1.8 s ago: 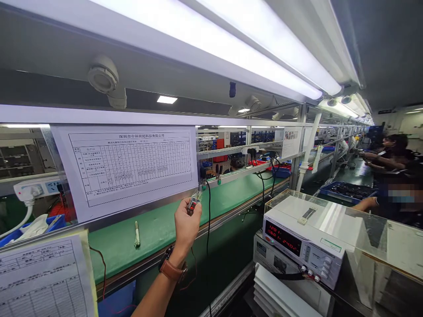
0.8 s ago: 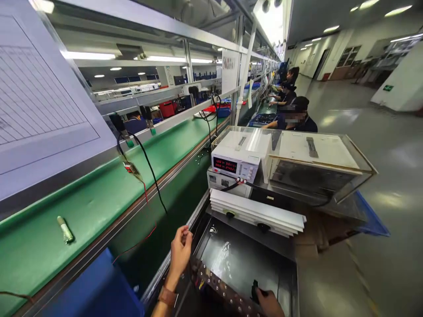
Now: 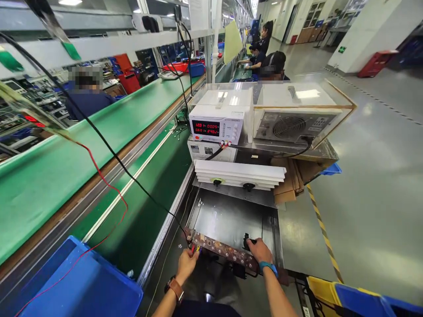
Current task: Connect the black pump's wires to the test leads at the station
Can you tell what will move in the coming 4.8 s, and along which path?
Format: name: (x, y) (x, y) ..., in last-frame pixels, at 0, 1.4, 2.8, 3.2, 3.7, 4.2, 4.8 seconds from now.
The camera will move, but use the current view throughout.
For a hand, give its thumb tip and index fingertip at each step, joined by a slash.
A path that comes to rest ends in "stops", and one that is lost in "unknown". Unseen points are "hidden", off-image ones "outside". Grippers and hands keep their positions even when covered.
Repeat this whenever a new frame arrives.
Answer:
test leads with colored clips: (193, 250) (196, 257) (195, 256) (196, 254) (195, 254) (196, 256) (196, 258)

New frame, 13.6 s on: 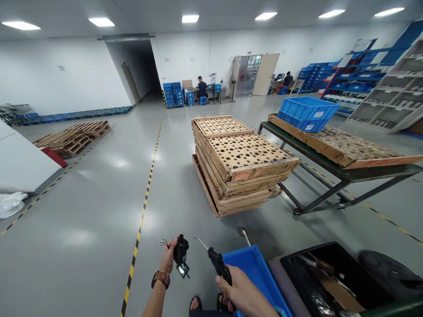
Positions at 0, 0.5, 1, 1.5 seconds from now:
black air blow gun: (219, 265) (218, 275) (219, 277) (223, 277)
right hand: (212, 276)/(220, 283) (215, 286)/(218, 295) (216, 290)/(220, 299) (221, 290)/(223, 301)

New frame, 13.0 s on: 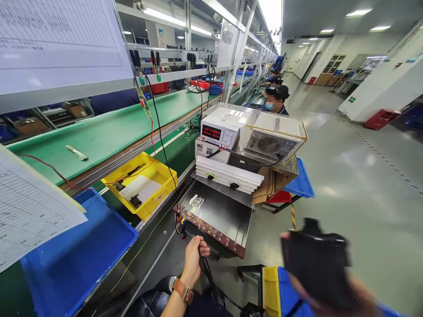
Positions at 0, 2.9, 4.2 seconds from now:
large black pump with cable: (317, 264) (200, 225) (180, 240)
left hand: (201, 233)/(201, 239) (198, 202)/(198, 207) (175, 223)/(176, 225)

